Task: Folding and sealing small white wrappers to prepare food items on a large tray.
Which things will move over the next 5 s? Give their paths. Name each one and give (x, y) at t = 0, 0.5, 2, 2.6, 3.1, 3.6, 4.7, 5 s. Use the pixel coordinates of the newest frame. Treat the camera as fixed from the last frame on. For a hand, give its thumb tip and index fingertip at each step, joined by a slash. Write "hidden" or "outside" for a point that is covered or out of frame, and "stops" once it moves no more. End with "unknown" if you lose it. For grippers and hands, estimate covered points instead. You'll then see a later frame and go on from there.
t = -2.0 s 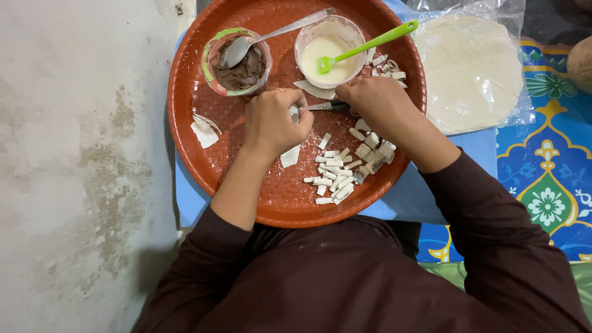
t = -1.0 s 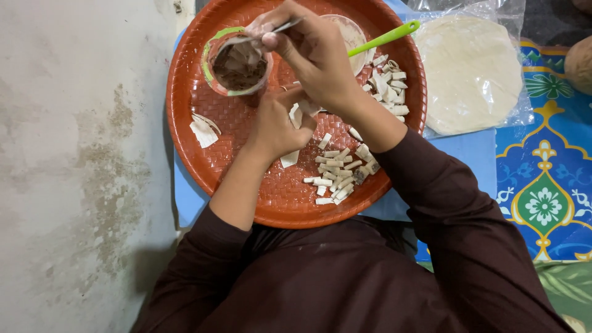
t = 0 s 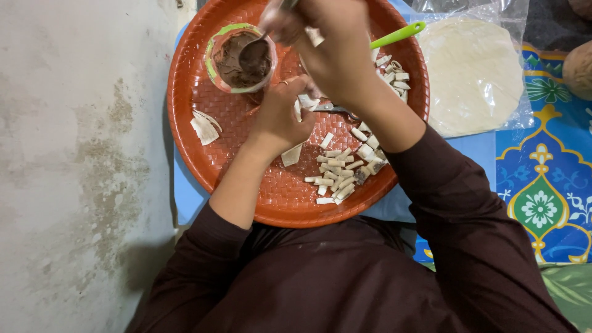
metal spoon: (266, 33) (317, 13) (383, 42) (373, 65) (375, 67) (384, 64) (372, 70) (375, 69)
small white pastry wrapper: (304, 104) (314, 95) (324, 94) stops
left hand: (304, 110)/(314, 96) (308, 105)/(324, 84) (319, 104)/(322, 79) (316, 98)/(312, 61) (317, 102)/(312, 59) (314, 103)/(311, 62) (315, 105)/(311, 69) (315, 105)/(311, 68)
right hand: (275, 24)/(269, 18) outside (436, 33)/(423, 36) (413, 46)/(410, 41) (417, 44)/(414, 40) (426, 45)/(425, 41) (411, 43)/(407, 40) (415, 43)/(412, 37)

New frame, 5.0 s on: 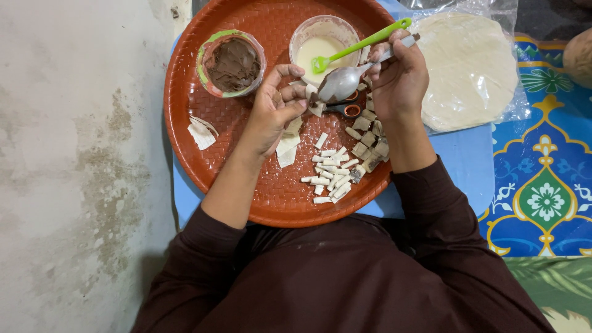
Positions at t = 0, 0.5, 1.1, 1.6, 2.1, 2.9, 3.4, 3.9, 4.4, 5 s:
metal spoon: (363, 68) (301, 33) (262, 39) stops
small white pastry wrapper: (314, 100) (317, 95) (314, 95) (313, 90) (315, 91) (326, 94) stops
left hand: (305, 106)/(299, 71) (305, 106)/(301, 75) (301, 104)/(302, 80) (303, 102)/(307, 75) (306, 105)/(313, 76) (320, 104)/(321, 90) (319, 105)/(320, 88) (326, 101)/(320, 84) (327, 105)/(320, 84) (322, 102)/(319, 86)
right hand: (400, 41)/(397, 35) (348, 18)/(342, 24) (298, 32)/(298, 1) (331, 94)/(334, 91) (327, 97)/(328, 96) (335, 96)/(339, 89) (333, 100)/(337, 96) stops

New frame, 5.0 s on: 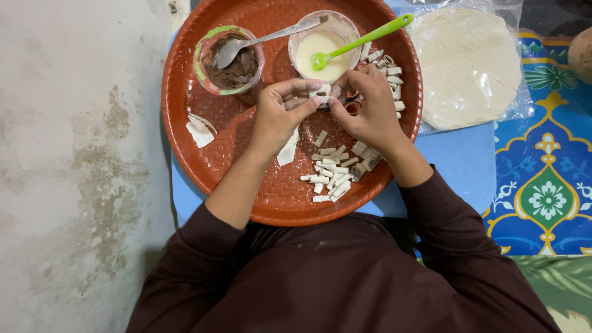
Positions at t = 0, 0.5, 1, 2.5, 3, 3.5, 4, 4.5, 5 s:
right hand: (330, 102)/(339, 97) (324, 98)/(324, 98) (326, 94)/(328, 95) (327, 97)/(332, 96) (327, 97)/(335, 95) (328, 103)/(343, 78) (332, 104)/(346, 75) (334, 104)/(349, 77) (338, 102)/(350, 72)

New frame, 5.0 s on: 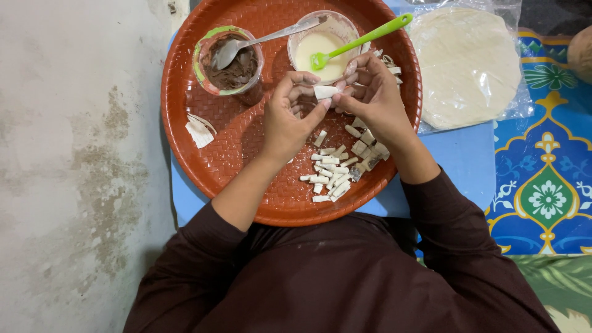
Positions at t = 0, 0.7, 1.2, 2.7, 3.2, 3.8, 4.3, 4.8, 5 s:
small white pastry wrapper: (326, 92) (323, 90) (325, 105) (312, 98) (322, 113) (324, 103) (325, 103) stops
left hand: (327, 106)/(315, 83) (322, 99)/(308, 74) (322, 112)/(299, 64) (304, 98)/(291, 60) (313, 111)/(311, 72) (323, 98)/(318, 80) (322, 98)/(321, 94) (323, 98)/(324, 89) (318, 94)/(320, 89)
right hand: (337, 100)/(350, 70) (330, 103)/(344, 71) (327, 128)/(315, 97) (370, 62)/(383, 60) (319, 110)/(318, 99) (333, 91)/(333, 88) (327, 98)/(330, 88) (335, 89)/(334, 88) (333, 91)/(333, 85)

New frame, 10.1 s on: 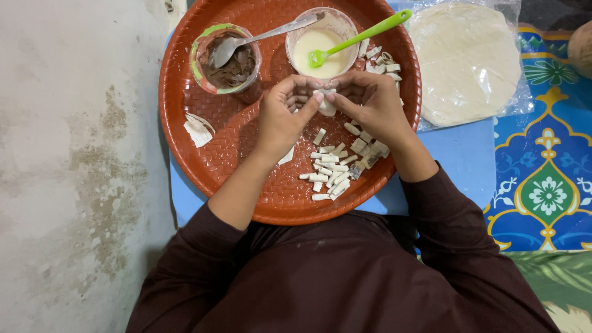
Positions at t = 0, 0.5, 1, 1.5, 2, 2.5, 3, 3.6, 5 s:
small white pastry wrapper: (326, 101) (328, 106) (328, 106) (322, 101) (318, 93) (317, 75) (313, 79) (303, 75) (302, 79)
green silicone pastry brush: (360, 37) (360, 37) (360, 37) (360, 37) (360, 37) (348, 38) (362, 27) (373, 31) (366, 43)
left hand: (320, 97)/(318, 86) (322, 97)/(319, 88) (323, 96)/(320, 89) (328, 105)/(319, 93) (316, 99)/(310, 79) (312, 75)/(308, 54) (298, 81)/(292, 68) (291, 80)/(290, 75) (292, 78)/(291, 74)
right hand: (329, 99)/(331, 88) (331, 96)/(332, 90) (332, 98)/(334, 92) (327, 100)/(331, 85) (370, 67)/(391, 48) (356, 30)/(350, 24) (366, 31)/(366, 20) (409, 17)/(397, 16) (386, 23)/(377, 20)

